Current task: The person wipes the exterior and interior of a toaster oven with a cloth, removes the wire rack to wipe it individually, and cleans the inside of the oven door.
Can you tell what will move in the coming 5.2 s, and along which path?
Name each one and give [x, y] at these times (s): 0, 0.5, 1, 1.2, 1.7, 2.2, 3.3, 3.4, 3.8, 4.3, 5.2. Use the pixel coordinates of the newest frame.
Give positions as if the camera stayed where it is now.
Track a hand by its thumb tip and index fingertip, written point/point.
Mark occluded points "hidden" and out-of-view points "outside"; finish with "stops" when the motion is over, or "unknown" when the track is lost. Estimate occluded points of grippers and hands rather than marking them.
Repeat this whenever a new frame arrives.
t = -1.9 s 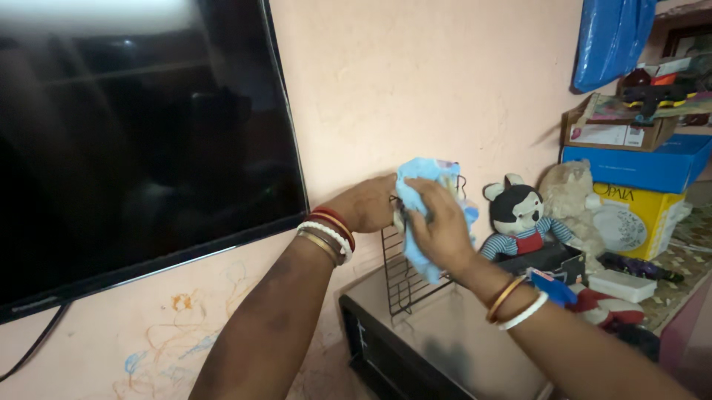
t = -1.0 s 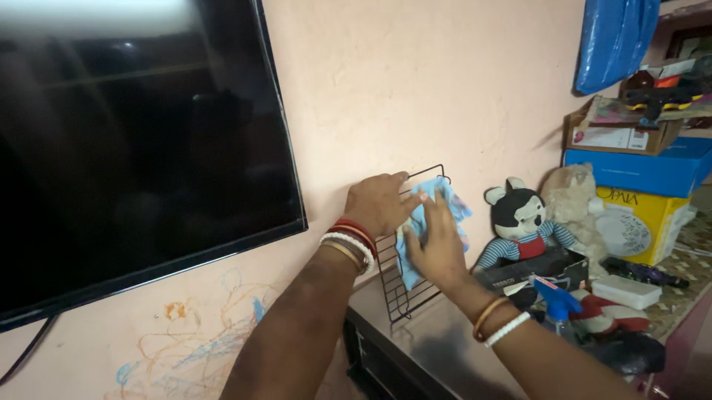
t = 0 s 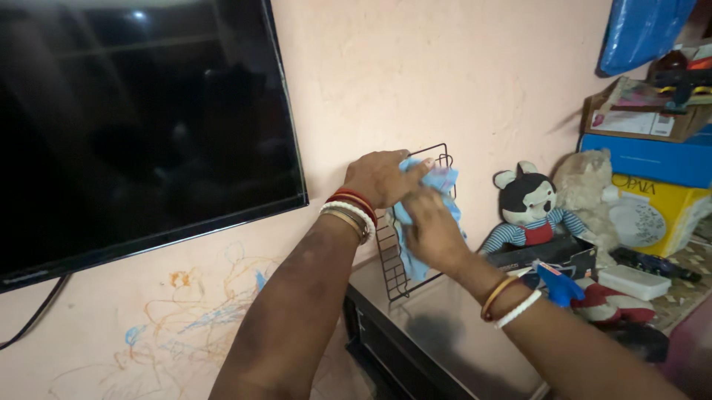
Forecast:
light blue cloth: [425, 213] [441, 274] [435, 193] [437, 217] [453, 282] [419, 227] [428, 204] [416, 207] [412, 204] [417, 217] [431, 219]
left hand: [433, 165]/[405, 156] [414, 172]/[401, 155] [400, 175]/[404, 153] [401, 175]/[400, 154] [413, 175]/[404, 157] [432, 157]/[410, 175] [436, 164]/[401, 155] [434, 161]/[401, 158] [429, 173]/[399, 164] [421, 180]/[396, 155] [411, 189]/[395, 158]
right hand: [412, 224]/[397, 188] [443, 297]/[415, 266] [438, 179]/[451, 146] [444, 207]/[459, 185] [472, 276]/[474, 251] [410, 209]/[425, 182] [426, 202]/[454, 171] [406, 210]/[424, 166] [415, 214]/[410, 179] [414, 248]/[400, 210] [441, 235]/[438, 198]

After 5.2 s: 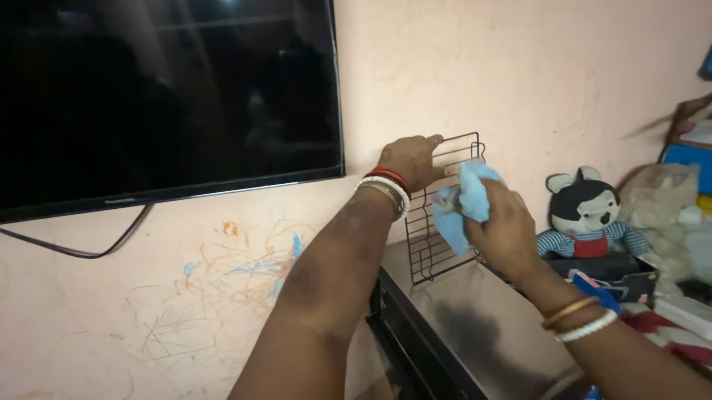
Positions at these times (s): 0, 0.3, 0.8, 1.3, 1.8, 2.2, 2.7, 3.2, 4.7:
black wire oven rack: [443, 209] [447, 210] [445, 209] [443, 211] [446, 211] [445, 209] [454, 207] [442, 207] [442, 268]
light blue cloth: [463, 204] [456, 232] [473, 259] [463, 173] [471, 172] [474, 217] [520, 160] [498, 233] [507, 272]
left hand: [448, 172]/[438, 141] [443, 171]/[439, 139] [440, 170]/[440, 137] [466, 159]/[438, 143] [470, 183]/[439, 151] [464, 170]/[434, 151] [439, 169]/[434, 150] [428, 166]/[417, 153] [389, 253]/[386, 275]
right hand: [470, 221]/[474, 185] [450, 257]/[441, 220] [464, 273]/[471, 245] [468, 168]/[482, 145] [459, 179]/[455, 149] [471, 198]/[471, 181] [517, 140]/[513, 121] [511, 219]/[496, 199] [507, 249]/[501, 243]

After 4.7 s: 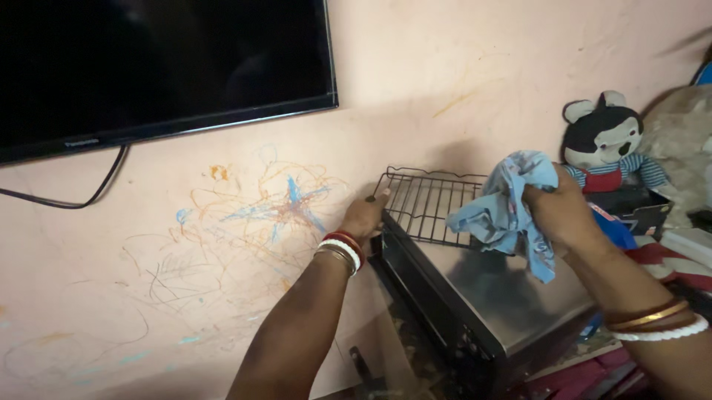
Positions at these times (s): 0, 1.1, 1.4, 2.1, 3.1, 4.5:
light blue cloth: [512, 209] [395, 300] [339, 313] [282, 353] [327, 342] [398, 274]
left hand: [388, 192]/[385, 214] [389, 296]/[393, 271] [335, 312]/[337, 284] [270, 345]/[276, 317] [324, 312]/[341, 314] [289, 317]/[298, 311]
right hand: [515, 185]/[509, 179] [402, 255]/[393, 233] [392, 266]/[388, 243] [298, 315]/[292, 319] [323, 333]/[325, 296] [396, 267]/[407, 262]

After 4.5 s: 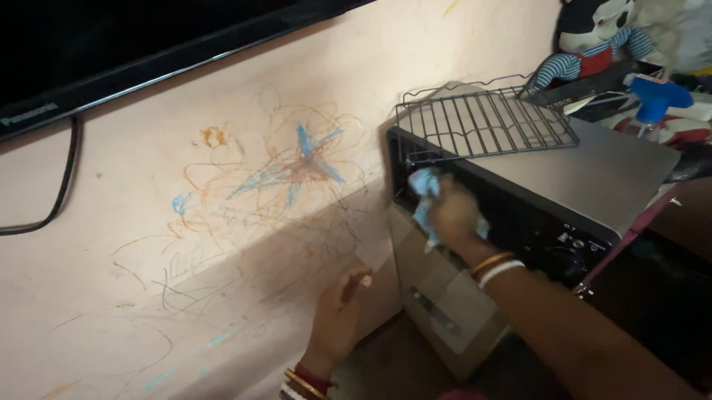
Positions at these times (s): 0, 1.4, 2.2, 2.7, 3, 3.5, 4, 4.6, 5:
light blue cloth: [435, 203] [466, 205] [469, 210] [443, 195] [442, 191] [426, 183] [433, 185] [454, 211] [472, 232]
left hand: [367, 280]/[368, 271] [368, 272]/[374, 265] [351, 269]/[353, 258] [333, 277]/[327, 261] [333, 278]/[328, 261] [329, 285]/[325, 268] [340, 274]/[338, 259] [360, 273]/[357, 256] [368, 273]/[364, 258]
right hand: [432, 197]/[440, 188] [473, 200]/[479, 201] [472, 198]/[477, 200] [441, 209]/[447, 190] [435, 212]/[445, 177] [435, 177]/[441, 177] [443, 179]/[452, 176] [439, 216]/[438, 196] [476, 233]/[485, 229]

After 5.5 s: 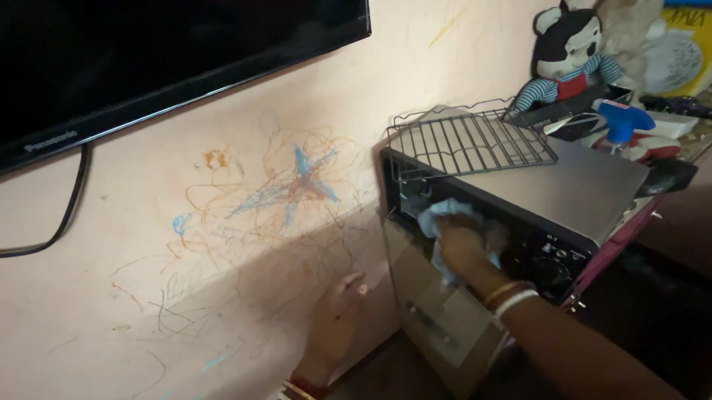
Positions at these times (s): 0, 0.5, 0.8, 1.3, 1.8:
light blue cloth: [454, 232] [413, 204] [425, 207] [437, 222] [465, 252]
left hand: [363, 288]/[360, 274] [336, 293]/[332, 280] [347, 292]/[343, 279] [352, 288]/[349, 275] [358, 290]/[356, 276]
right hand: [441, 237]/[438, 221] [411, 201]/[418, 190] [412, 217]/[419, 206] [425, 237]/[424, 221] [461, 257]/[466, 241]

